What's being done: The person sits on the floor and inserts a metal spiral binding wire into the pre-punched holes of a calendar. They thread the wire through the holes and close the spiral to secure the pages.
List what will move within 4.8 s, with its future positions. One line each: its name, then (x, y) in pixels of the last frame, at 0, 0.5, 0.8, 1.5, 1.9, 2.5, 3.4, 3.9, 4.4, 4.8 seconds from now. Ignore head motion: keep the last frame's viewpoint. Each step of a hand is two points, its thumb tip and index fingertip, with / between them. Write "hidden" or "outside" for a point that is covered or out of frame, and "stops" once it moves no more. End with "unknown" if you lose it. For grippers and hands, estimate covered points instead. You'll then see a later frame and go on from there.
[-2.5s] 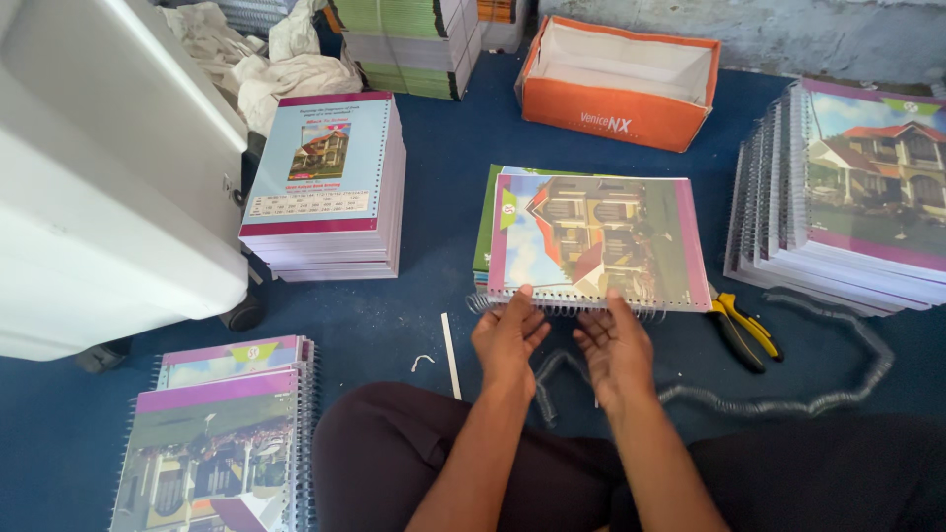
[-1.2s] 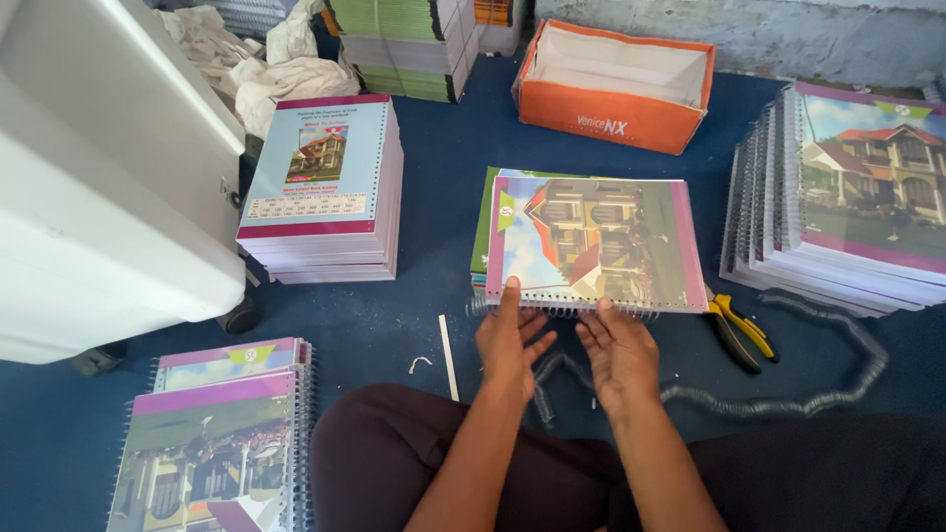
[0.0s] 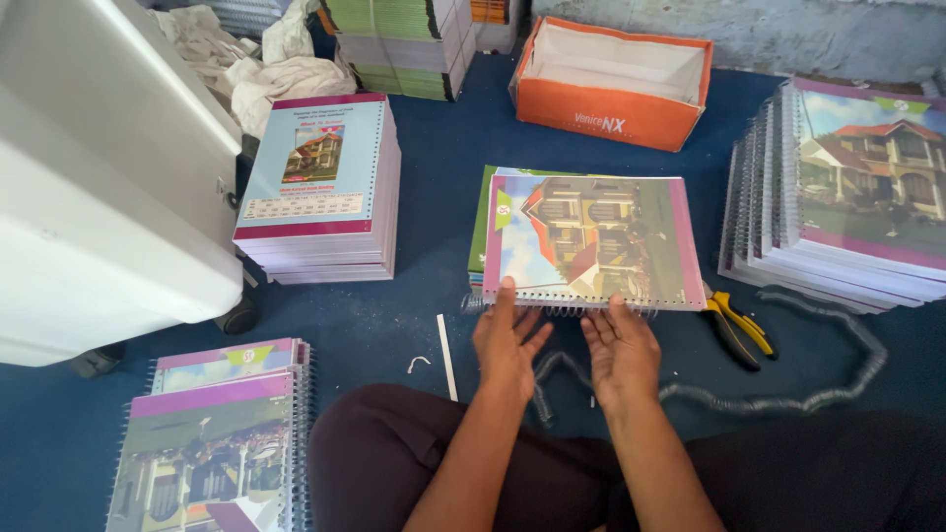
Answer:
left hand: (506, 288)/(515, 295) (542, 293)/(539, 304) (511, 297)/(515, 292) (532, 296)/(529, 295) (516, 286)/(517, 292) (523, 287)/(524, 301) (514, 293)/(516, 291) (515, 287)/(515, 287) (522, 287)/(526, 301) (542, 297)/(537, 302)
right hand: (617, 301)/(614, 299) (631, 297)/(623, 296) (640, 286)/(617, 296) (615, 288)/(602, 306) (629, 298)/(612, 297) (654, 301)/(629, 291) (669, 291)/(640, 300) (670, 296)/(639, 296) (612, 303)/(602, 296) (619, 292)/(597, 298)

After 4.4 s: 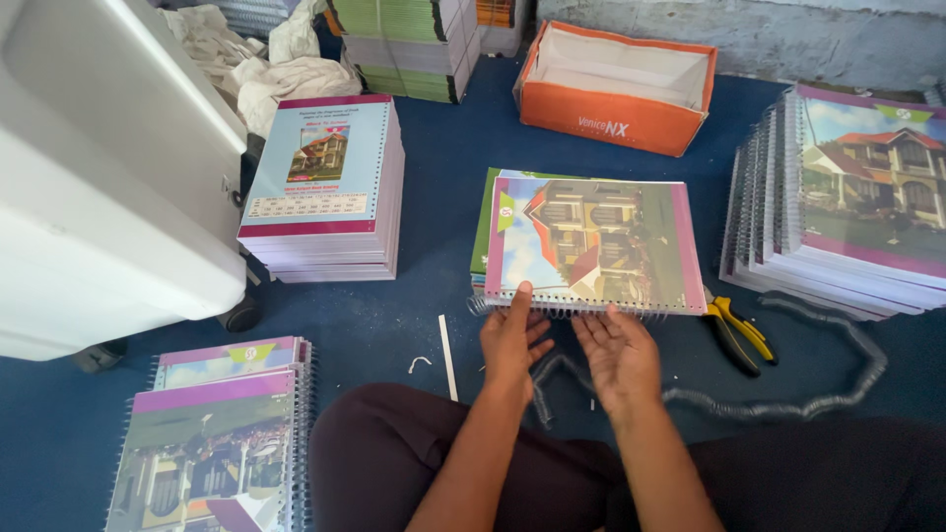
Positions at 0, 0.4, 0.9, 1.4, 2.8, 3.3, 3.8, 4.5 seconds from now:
left hand: (525, 289)/(528, 302) (546, 298)/(540, 303) (511, 297)/(511, 298) (504, 288)/(518, 297) (529, 300)/(526, 294) (522, 295)/(518, 288) (543, 299)/(533, 297) (516, 299)/(513, 288)
right hand: (615, 306)/(606, 299) (622, 295)/(600, 300) (601, 296)/(599, 309) (606, 305)/(612, 304) (655, 292)/(630, 305) (618, 294)/(617, 304) (591, 311)/(602, 298) (625, 295)/(617, 307)

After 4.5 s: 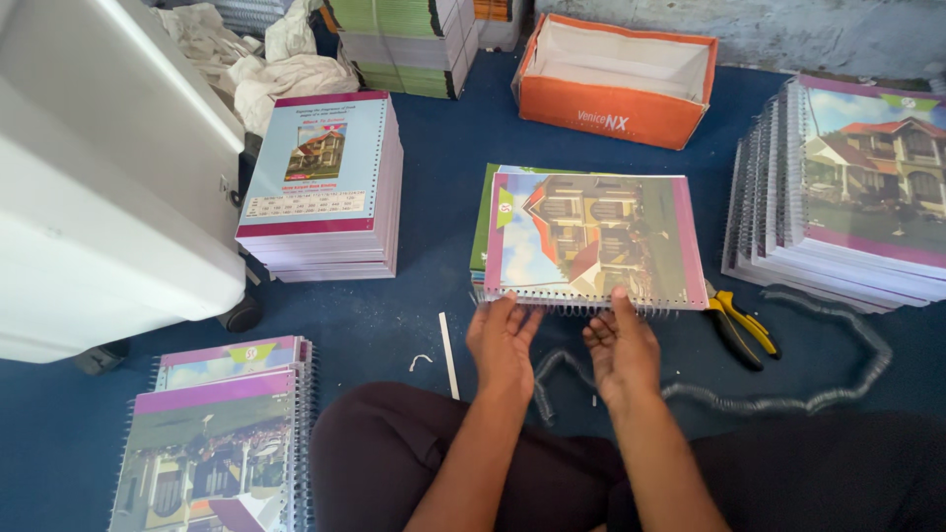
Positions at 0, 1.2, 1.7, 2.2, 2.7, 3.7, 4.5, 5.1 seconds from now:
left hand: (509, 295)/(506, 285) (510, 283)/(502, 291) (510, 292)/(498, 289) (511, 291)/(490, 294) (547, 303)/(524, 293) (516, 278)/(514, 299) (519, 290)/(530, 286) (535, 288)/(532, 289)
right hand: (619, 290)/(611, 301) (675, 303)/(650, 296) (676, 296)/(653, 297) (678, 302)/(657, 295) (682, 291)/(645, 292) (605, 303)/(607, 293) (635, 295)/(632, 302) (658, 298)/(647, 299)

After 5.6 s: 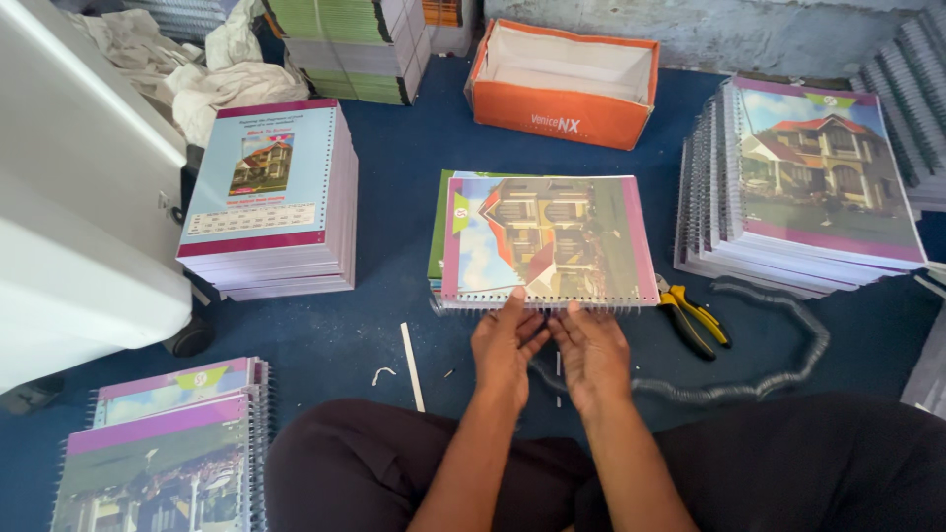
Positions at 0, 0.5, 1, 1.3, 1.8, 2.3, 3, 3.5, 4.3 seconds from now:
left hand: (519, 297)/(519, 304) (506, 292)/(506, 305) (478, 300)/(479, 296) (474, 286)/(478, 306) (471, 287)/(471, 311) (485, 300)/(481, 294) (483, 300)/(476, 295) (473, 298)/(474, 294) (521, 304)/(515, 297)
right hand: (577, 303)/(582, 296) (554, 311)/(565, 292) (571, 301)/(566, 300) (591, 305)/(593, 300) (614, 295)/(602, 293) (631, 292)/(607, 298) (660, 293)/(627, 295) (645, 289)/(623, 300) (626, 288)/(620, 296)

